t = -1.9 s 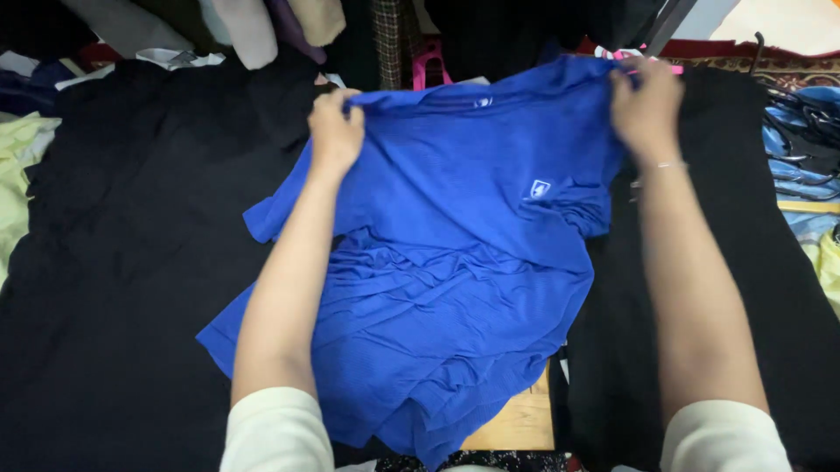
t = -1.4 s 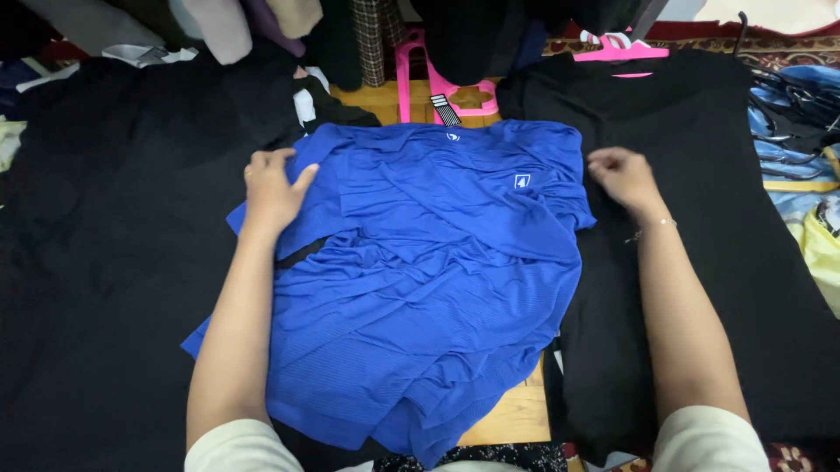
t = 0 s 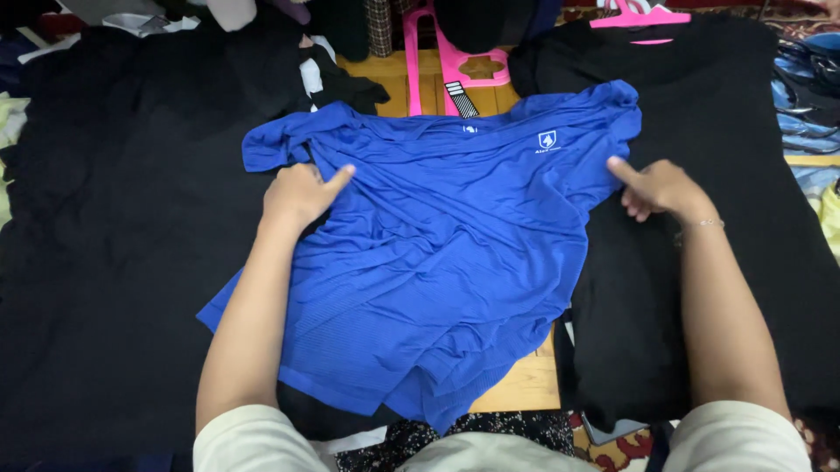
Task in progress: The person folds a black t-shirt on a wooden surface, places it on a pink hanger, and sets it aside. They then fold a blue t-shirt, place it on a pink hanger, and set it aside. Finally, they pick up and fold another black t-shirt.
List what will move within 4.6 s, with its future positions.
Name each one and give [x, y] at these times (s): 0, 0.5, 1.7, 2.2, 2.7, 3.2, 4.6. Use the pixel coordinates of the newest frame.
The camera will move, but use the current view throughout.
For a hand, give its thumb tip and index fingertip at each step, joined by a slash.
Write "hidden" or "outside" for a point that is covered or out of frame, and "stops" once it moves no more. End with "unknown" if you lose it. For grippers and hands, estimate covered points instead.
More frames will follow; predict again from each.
blue t-shirt with white logo: [440, 243] [433, 235] [470, 176] [468, 186] [474, 268] stops
pink plastic hanger: [446, 66] [446, 66] [446, 66] [446, 66] [446, 66] [446, 66] [484, 110]
left hand: [352, 167]/[323, 200] [292, 153]/[297, 157] [276, 194]/[298, 194] [275, 251]/[276, 240] [287, 337]/[296, 328] [420, 170]/[421, 171] [417, 178]/[426, 175]
right hand: [608, 161]/[626, 208] [624, 143]/[605, 168] [685, 218]/[669, 198] [722, 217]/[722, 214] [659, 319]/[648, 324] [519, 184]/[521, 188] [589, 136]/[585, 138]

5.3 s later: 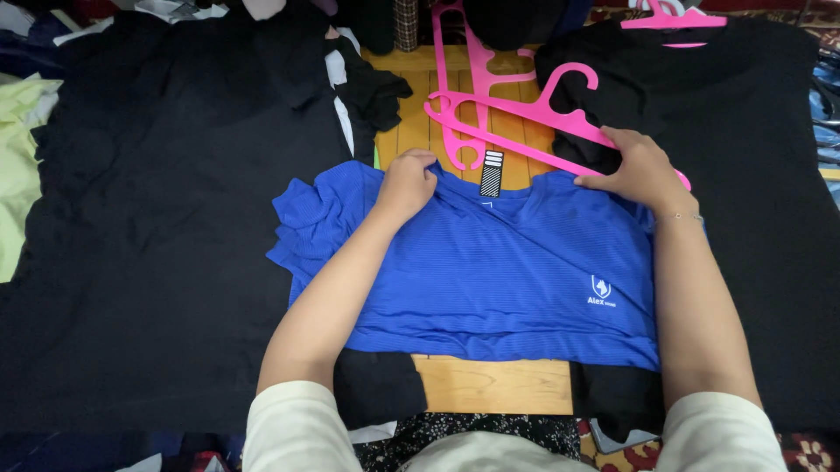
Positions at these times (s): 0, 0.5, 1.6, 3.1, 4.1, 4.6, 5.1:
pink plastic hanger: [554, 128] [568, 142] [489, 162] [489, 176] [469, 138] [474, 128] [472, 135]
left hand: [425, 173]/[437, 158] [428, 168]/[441, 151] [459, 157]/[468, 134] [452, 144]/[458, 119] [432, 202]/[423, 130] [433, 196]/[416, 124] [426, 203]/[417, 129]
right hand: [579, 185]/[603, 127] [640, 201]/[641, 132] [566, 214]/[560, 148] [542, 227]/[537, 160] [533, 181]/[549, 161] [546, 217]/[536, 209] [583, 196]/[590, 192]

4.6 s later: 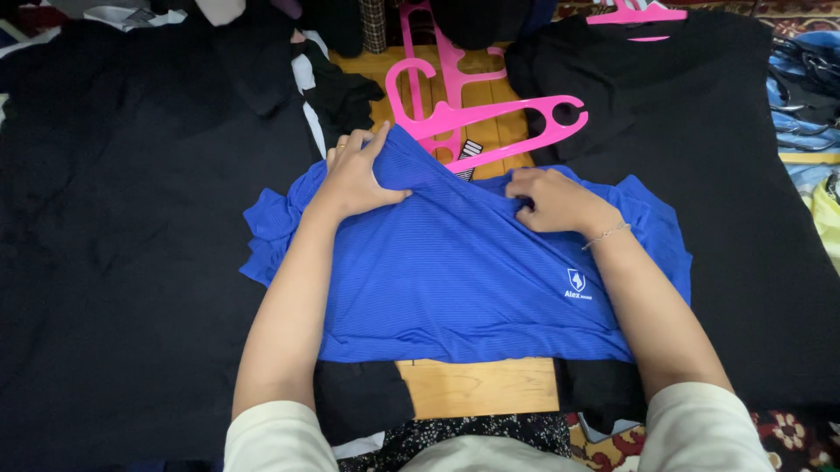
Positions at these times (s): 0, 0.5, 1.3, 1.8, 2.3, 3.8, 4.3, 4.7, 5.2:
blue t-shirt with white logo: [466, 262] [470, 261] [473, 265] [472, 268] [476, 259] [526, 211] [655, 174] [641, 149] [634, 143]
pink plastic hanger: [444, 128] [442, 136] [454, 159] [468, 165] [490, 145] [527, 82] [673, 39] [662, 14] [638, 13]
left hand: [409, 198]/[388, 127] [402, 205]/[389, 131] [406, 224]/[413, 145] [421, 230]/[426, 152] [409, 214]/[409, 138] [486, 159]/[469, 88] [617, 112]/[606, 39] [622, 79]/[609, 17] [607, 63]/[601, 4]
right hand: [522, 213]/[512, 206] [557, 191]/[564, 186] [567, 164]/[577, 162] [509, 181]/[506, 160] [536, 161]/[538, 139] [695, 234]/[676, 192] [803, 169]/[810, 155] [824, 165]/outside [809, 162]/[828, 159]

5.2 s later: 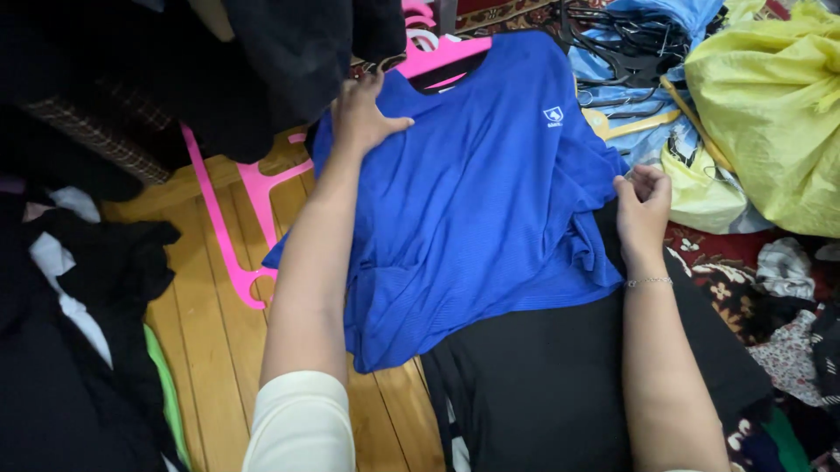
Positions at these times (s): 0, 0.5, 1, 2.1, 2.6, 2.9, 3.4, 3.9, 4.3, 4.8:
blue t-shirt with white logo: [466, 197] [463, 198] [446, 187] [448, 175] [498, 222] [500, 213] [513, 264] [517, 278] [513, 259] [513, 259]
left hand: [412, 121]/[381, 66] [411, 111]/[383, 78] [332, 207]/[330, 203] [346, 293]/[336, 265] [425, 413]/[425, 376] [404, 363]/[382, 382] outside/[428, 440] outside [381, 344]/[389, 359] [379, 251]/[376, 226]
right hand: [622, 177]/[637, 168] [608, 180]/[620, 170] [618, 170]/[625, 168] [638, 220]/[628, 212] [760, 276]/[763, 273] [831, 276]/[827, 275] [790, 389]/[779, 364] [765, 411]/[751, 387] [637, 316]/[647, 279] [493, 197]/[503, 170]

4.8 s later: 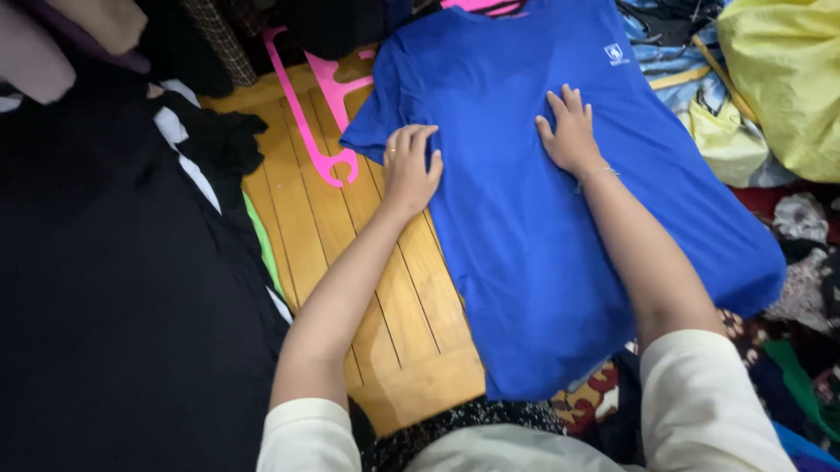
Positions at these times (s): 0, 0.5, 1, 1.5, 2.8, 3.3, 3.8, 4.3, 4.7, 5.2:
blue t-shirt with white logo: [551, 197] [551, 197] [544, 174] [532, 152] [565, 186] [579, 187] [529, 186] stops
pink plastic hanger: [483, 4] [483, 4] outside outside outside stops
left hand: [435, 154]/[436, 129] [432, 144]/[416, 114] [426, 132]/[408, 106] [427, 134]/[406, 102] [374, 107]/[360, 104] [508, 124]/[504, 113] [281, 172]/[289, 161] [103, 274]/[85, 258] [50, 279]/[26, 264] [32, 251]/[13, 236]
right hand: [538, 119]/[548, 95] [497, 29]/[500, 40] [504, 15]/[492, 24] outside [503, 116]/[508, 98] [511, 131]/[515, 103] [461, 123]/[464, 107] [195, 225]/[179, 206] [90, 248]/[72, 219] [20, 152]/[39, 114]

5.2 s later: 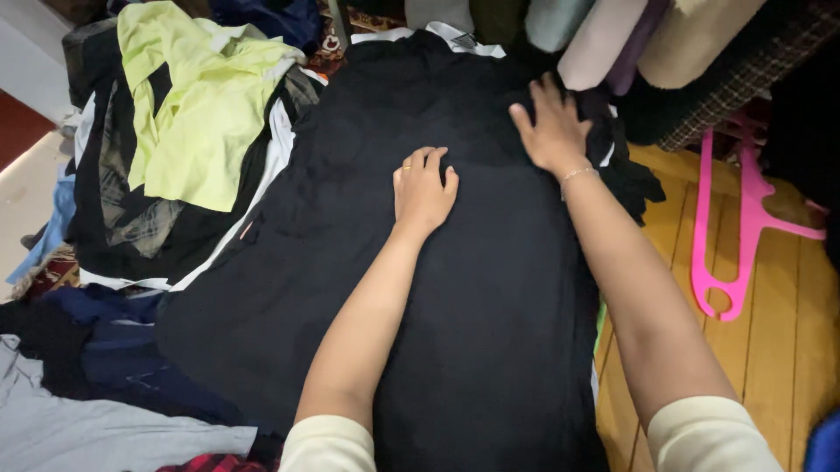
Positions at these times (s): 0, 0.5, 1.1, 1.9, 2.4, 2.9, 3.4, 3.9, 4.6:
plain black t-shirt: [420, 256] [420, 247] [414, 249] [413, 255] [408, 300] [414, 348] [418, 370] [460, 383] [612, 416]
left hand: [449, 170]/[444, 149] [446, 166]/[440, 146] [447, 166]/[441, 147] [446, 167]/[442, 150] [406, 167]/[378, 116] [406, 184]/[403, 182] [447, 236]/[446, 222] [532, 254]/[545, 236] [729, 264]/[721, 249]
right hand: [513, 104]/[532, 81] [573, 89]/[591, 71] [524, 108]/[519, 104] [537, 113]/[540, 108] [534, 241]/[529, 229] [578, 326]/[588, 251] [630, 355]/[629, 337] [738, 346]/[735, 325] outside

